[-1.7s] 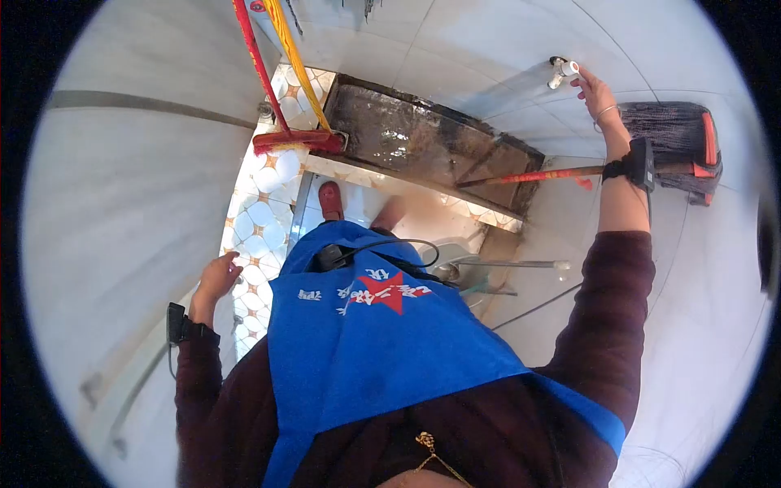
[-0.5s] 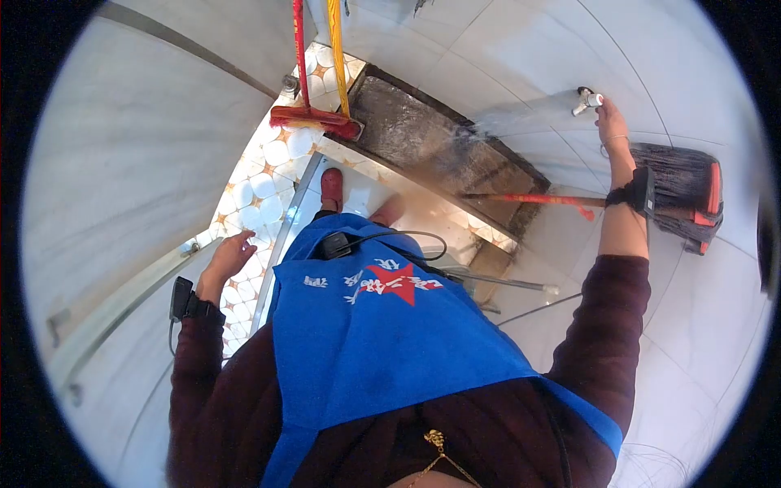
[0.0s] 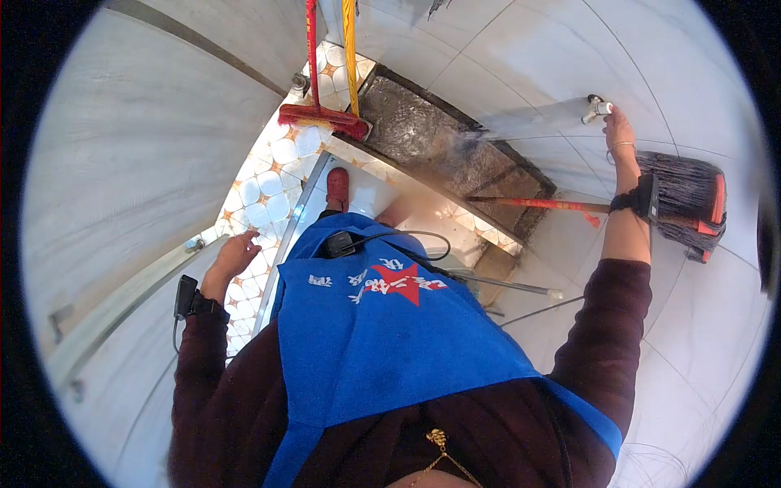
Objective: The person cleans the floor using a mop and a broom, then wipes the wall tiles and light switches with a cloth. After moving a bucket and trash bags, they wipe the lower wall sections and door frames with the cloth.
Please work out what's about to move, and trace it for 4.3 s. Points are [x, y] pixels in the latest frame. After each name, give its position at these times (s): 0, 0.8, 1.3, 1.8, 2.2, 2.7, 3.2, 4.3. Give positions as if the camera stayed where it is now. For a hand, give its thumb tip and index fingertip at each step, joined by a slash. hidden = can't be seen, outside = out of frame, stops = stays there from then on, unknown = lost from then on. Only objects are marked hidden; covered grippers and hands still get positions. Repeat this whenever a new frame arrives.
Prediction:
red broom: [314, 71] [314, 71] [314, 71] [314, 71] [313, 23] [285, 61] [287, 70] [415, 123]
mop with yellow handle and pink head: [349, 37] [349, 37] [349, 37] [349, 37] outside [617, 91] [680, 312] [654, 243]
left hand: [258, 249]/[256, 236] [262, 244]/[259, 233] [247, 126]/[248, 110] outside outside [285, 29]/[289, 31] [303, 41]/[304, 41] [489, 144]/[487, 133]
right hand: [607, 115]/[607, 109] [601, 123]/[607, 117] [577, 95]/[587, 97] outside outside [665, 55]/[677, 60] [727, 321]/[721, 326] [694, 241]/[685, 245]

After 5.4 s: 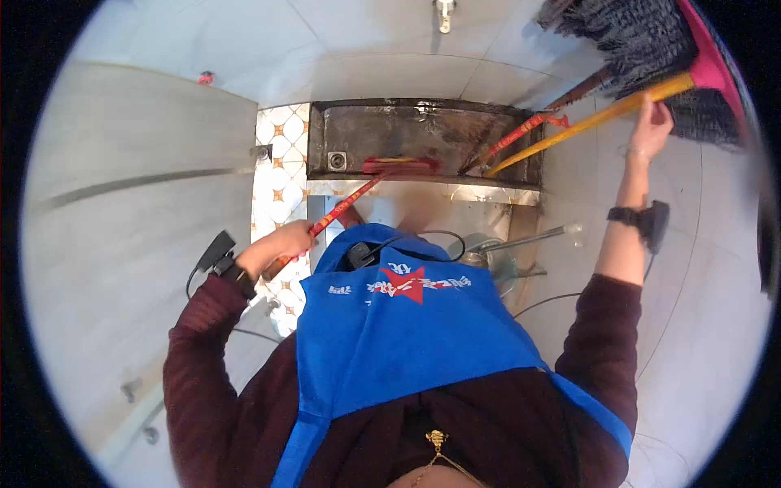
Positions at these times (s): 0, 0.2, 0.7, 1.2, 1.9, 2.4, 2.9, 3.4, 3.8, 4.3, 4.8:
red broom: [344, 205] [362, 191] [372, 161] [304, 172] [270, 187] [296, 206] [248, 218] [257, 278] [331, 271] [335, 313] [337, 319]
mop with yellow handle and pink head: [628, 104] [518, 194] stops
left hand: [315, 241]/[313, 240] [329, 231]/[330, 217] [306, 188]/[324, 167] [248, 191]/[263, 174] [219, 204]/[234, 189] [249, 234]/[257, 216] [209, 274]/[208, 252] [235, 329]/[235, 308] [245, 296]/[255, 268] [252, 293]/[268, 279] [248, 305]/[271, 294]
right hand: [648, 96]/[656, 102] [599, 178]/[609, 181] [478, 318]/[487, 315] [427, 319]/[449, 315] [434, 395]/[452, 393] [442, 397]/[456, 393] [433, 377]/[447, 371] [425, 365]/[439, 358] [397, 394]/[412, 393] [368, 449]/[377, 452] [425, 444]/[435, 463]

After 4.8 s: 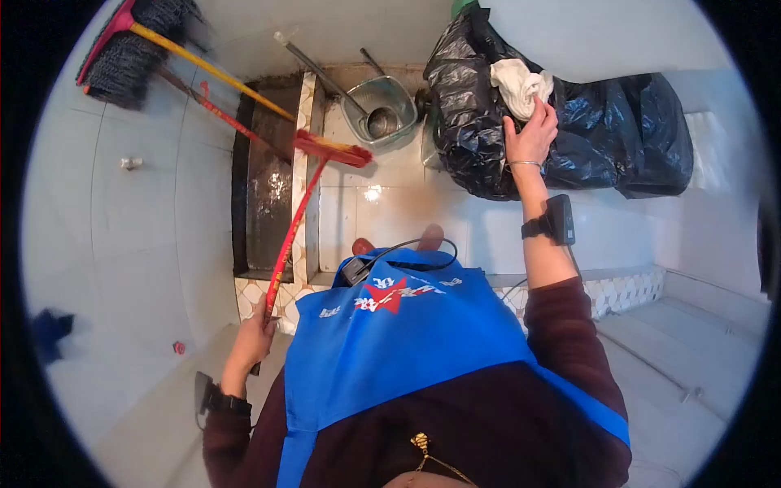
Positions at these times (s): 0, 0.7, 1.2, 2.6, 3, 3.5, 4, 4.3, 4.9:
red broom: [293, 229] [355, 215] [291, 228] [325, 275] [311, 229] [219, 279] [231, 291] [203, 305] [101, 317]
white cloth: [521, 87] [521, 87] [521, 87] [521, 87] [521, 87] [519, 83] [519, 82] [532, 70] [168, 190]
left hand: [273, 324]/[262, 293] [325, 238]/[335, 227] [268, 292]/[268, 269] [323, 317]/[319, 309] [312, 277]/[303, 262] [223, 344]/[215, 333] [226, 323]/[225, 326] [190, 336]/[192, 333] [134, 232]/[157, 189]
right hand: [509, 119]/[538, 98] [512, 120]/[532, 99] [514, 118]/[531, 98] [510, 119]/[533, 97] [526, 116]/[545, 91] [514, 100]/[543, 82] [524, 99]/[545, 83] [558, 79]/[542, 69] [147, 184]/[145, 199]

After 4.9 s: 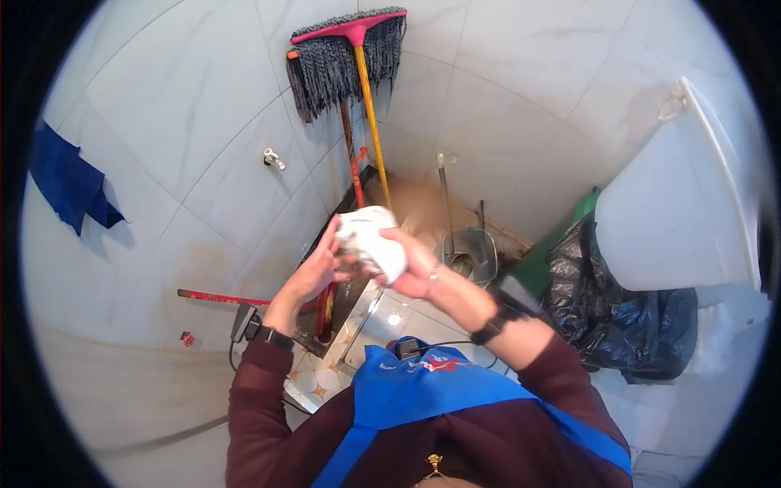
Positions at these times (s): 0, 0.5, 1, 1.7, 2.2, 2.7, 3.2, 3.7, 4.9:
white cloth: [371, 242] [283, 193] [310, 177] [388, 178] [425, 44] [452, 31] [456, 25] [498, 82] [558, 125]
left hand: [326, 250]/[339, 224] [281, 164]/[287, 170] [312, 164]/[295, 159] [378, 169]/[374, 163] [427, 55]/[420, 40] [454, 43]/[445, 27] [444, 26]/[444, 10] [490, 85]/[502, 86] [546, 136]/[553, 140]
right hand: [381, 229]/[358, 234] [271, 221]/[274, 220] [303, 204]/[324, 185] [586, 235]/[588, 233] [576, 264]/[582, 262] [574, 244]/[579, 244] [574, 241]/[580, 241] [573, 269]/[581, 267] [598, 280]/[617, 289]

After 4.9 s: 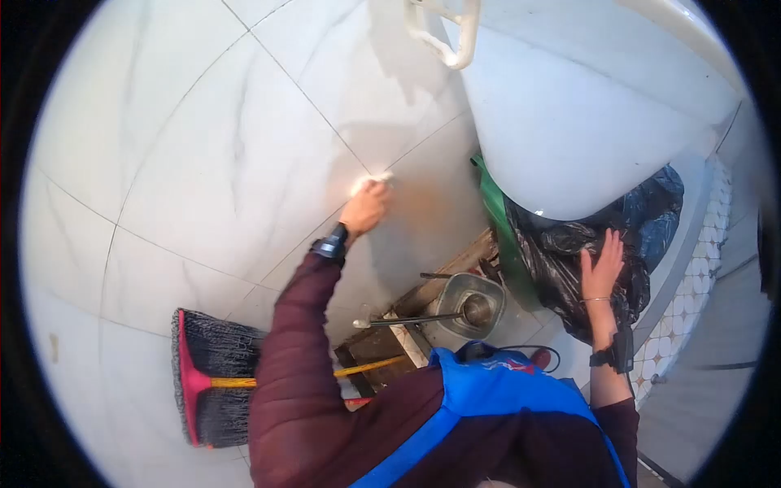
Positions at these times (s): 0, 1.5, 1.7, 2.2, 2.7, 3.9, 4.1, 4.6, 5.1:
white cloth: [371, 183] [351, 193] [152, 171] [294, 278] [229, 303] [308, 281] [205, 213] [362, 244] [449, 190]
left hand: [380, 212]/[388, 202] [364, 215]/[376, 200] [169, 187]/[167, 169] [308, 294]/[316, 281] [240, 299]/[223, 303] [312, 297]/[319, 285] [228, 220]/[222, 206] [367, 261]/[374, 249] [453, 207]/[461, 193]
right hand: [587, 252]/[610, 231] [573, 264]/[589, 243] [573, 263]/[589, 243] [579, 259]/[592, 240] [583, 257]/[595, 240] [579, 262]/[591, 244] stops

